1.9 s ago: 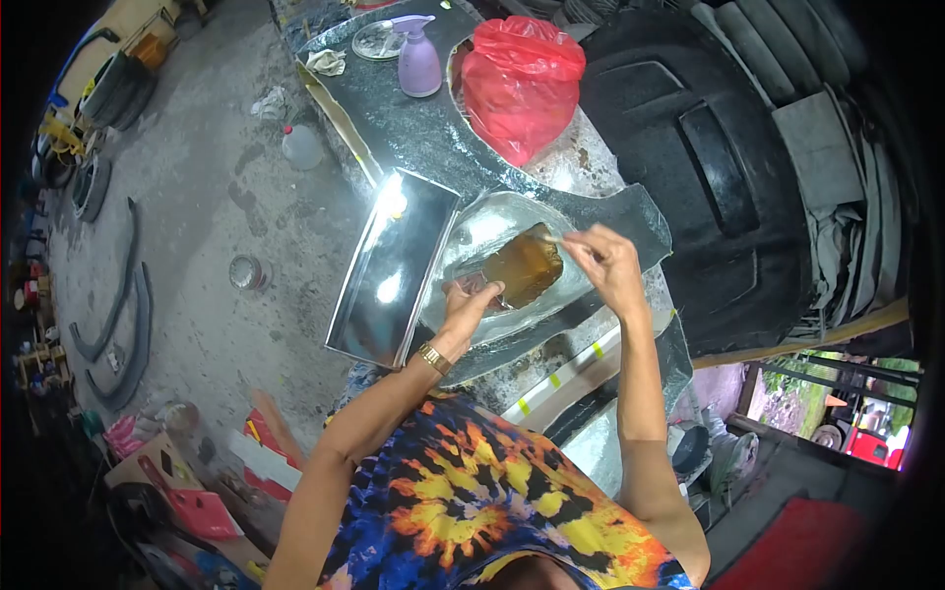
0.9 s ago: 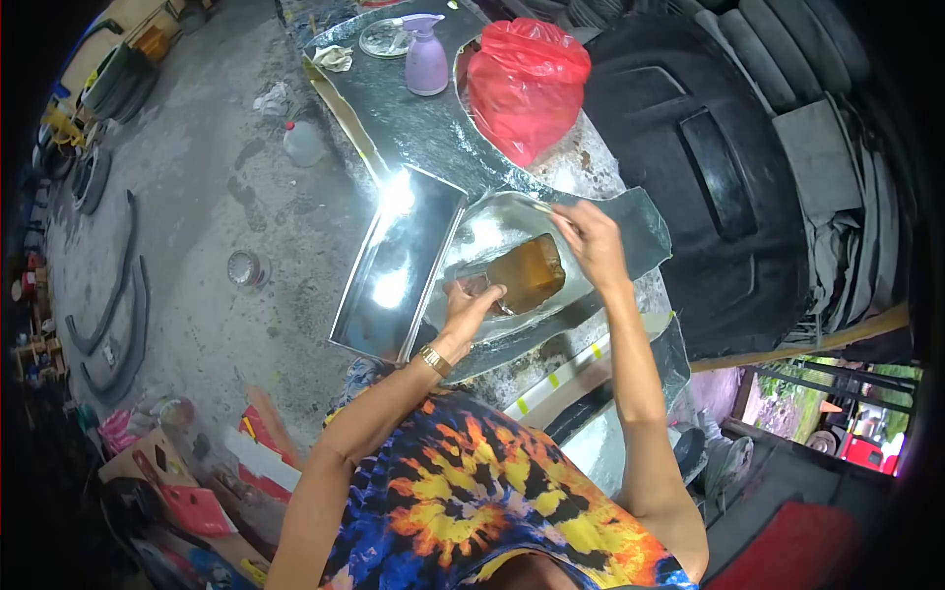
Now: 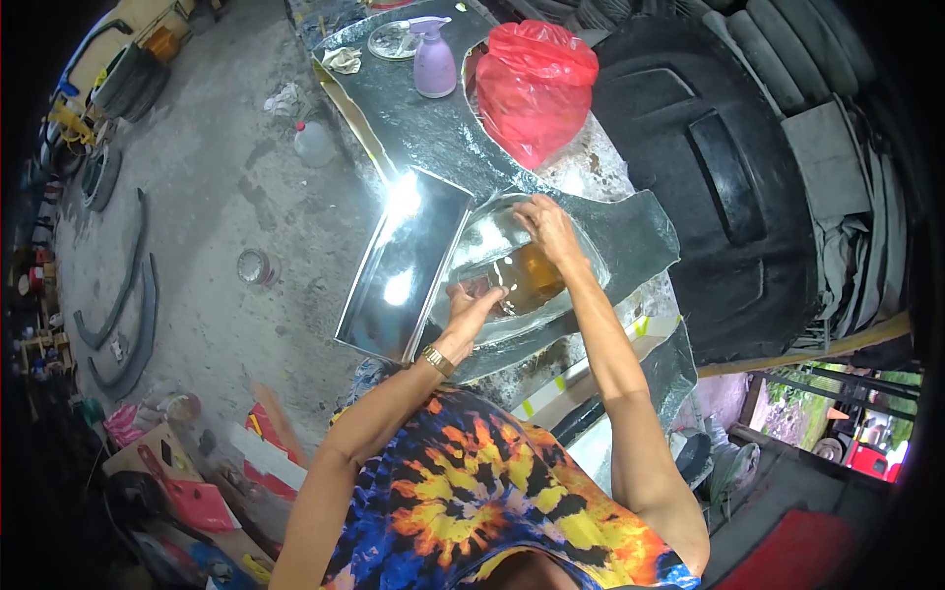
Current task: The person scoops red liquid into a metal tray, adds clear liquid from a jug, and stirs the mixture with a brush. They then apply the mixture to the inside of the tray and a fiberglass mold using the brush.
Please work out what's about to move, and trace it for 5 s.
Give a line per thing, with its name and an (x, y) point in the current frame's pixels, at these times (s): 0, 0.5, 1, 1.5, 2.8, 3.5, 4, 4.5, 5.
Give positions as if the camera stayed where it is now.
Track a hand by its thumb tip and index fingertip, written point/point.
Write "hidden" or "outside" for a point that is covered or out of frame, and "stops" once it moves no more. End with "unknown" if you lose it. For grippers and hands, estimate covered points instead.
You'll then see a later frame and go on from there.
small wooden-handled brush: (515, 211) (540, 271) (519, 212) (527, 227) (539, 212) (567, 256) (569, 222) (565, 267) (528, 209)
left hand: (501, 286)/(488, 286) (505, 284)/(490, 282) (506, 290)/(476, 283) (506, 292)/(481, 285) (506, 289)/(481, 282) (503, 290)/(486, 283) (500, 292)/(473, 284) (506, 296)/(493, 293) (511, 298)/(501, 300)
right hand: (519, 217)/(517, 208) (555, 279)/(554, 270) (531, 219)/(530, 209) (535, 235)/(532, 223) (550, 218)/(551, 211) (579, 254)/(578, 250) (577, 238)/(580, 229) (575, 272)/(571, 265) (527, 212)/(528, 206)

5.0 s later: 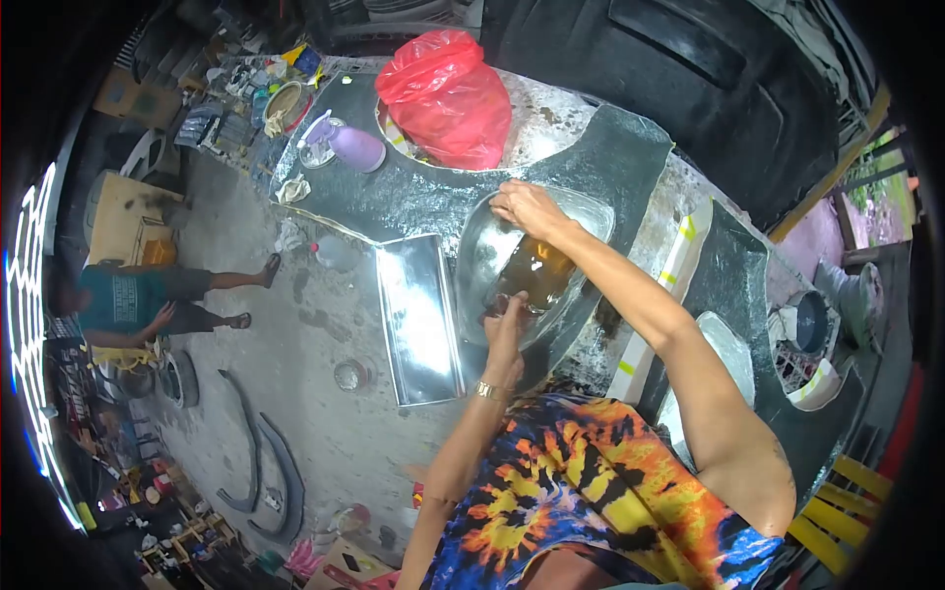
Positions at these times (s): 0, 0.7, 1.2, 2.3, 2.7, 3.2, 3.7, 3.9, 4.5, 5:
small wooden-handled brush: (495, 206) (560, 222) (555, 204) (487, 205) (496, 202) (546, 253) (517, 200) (546, 195) (551, 207) (497, 219)
left hand: (522, 293)/(520, 297) (520, 289)/(519, 293) (518, 290)/(518, 296) (521, 290)/(497, 296) stops
right hand: (495, 210)/(493, 204) (570, 219)/(566, 215) (574, 210)/(571, 204) (500, 208)/(498, 204) (507, 205)/(502, 198) (558, 254)/(555, 247) (526, 200)/(526, 194) (562, 201)/(561, 195) (569, 196)/(566, 192) (503, 218)/(501, 210)

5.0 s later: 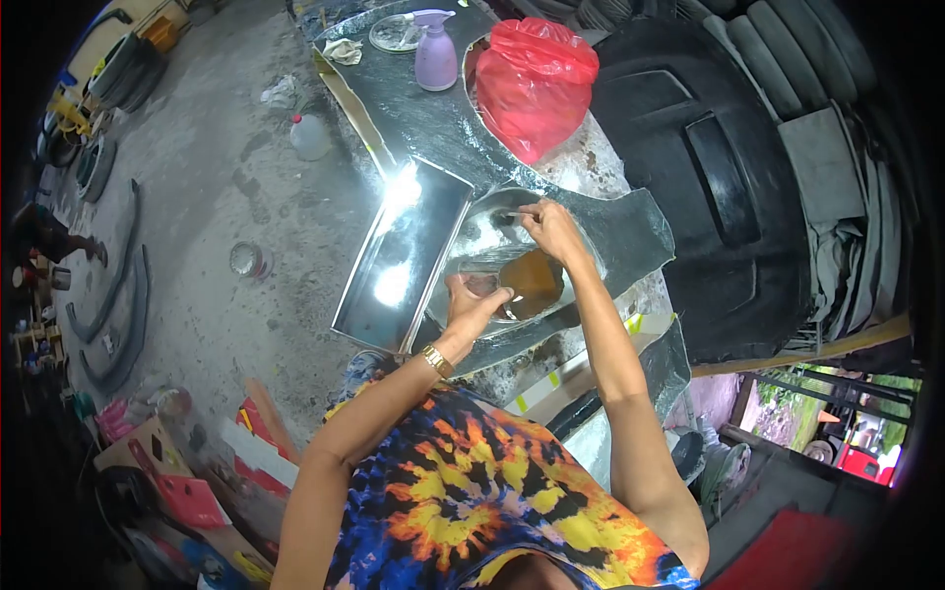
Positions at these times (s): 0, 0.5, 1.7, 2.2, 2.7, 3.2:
shiny metal resin tray: (506, 285) (519, 285) (552, 148) (539, 149) (552, 165) (590, 205)
small wooden-handled brush: (517, 214) (575, 223) (535, 272) (563, 295) (612, 307) (612, 321)
left hand: (510, 288)/(476, 274) (514, 299)/(480, 283) (519, 104)/(502, 113) (509, 103)/(499, 115) (520, 115)/(509, 124) (571, 152)/(555, 160)
right hand: (524, 216)/(524, 209) (599, 223)/(593, 217) (552, 278)/(551, 265) (570, 304)/(575, 298) (639, 321)/(632, 313) (632, 330)/(626, 327)

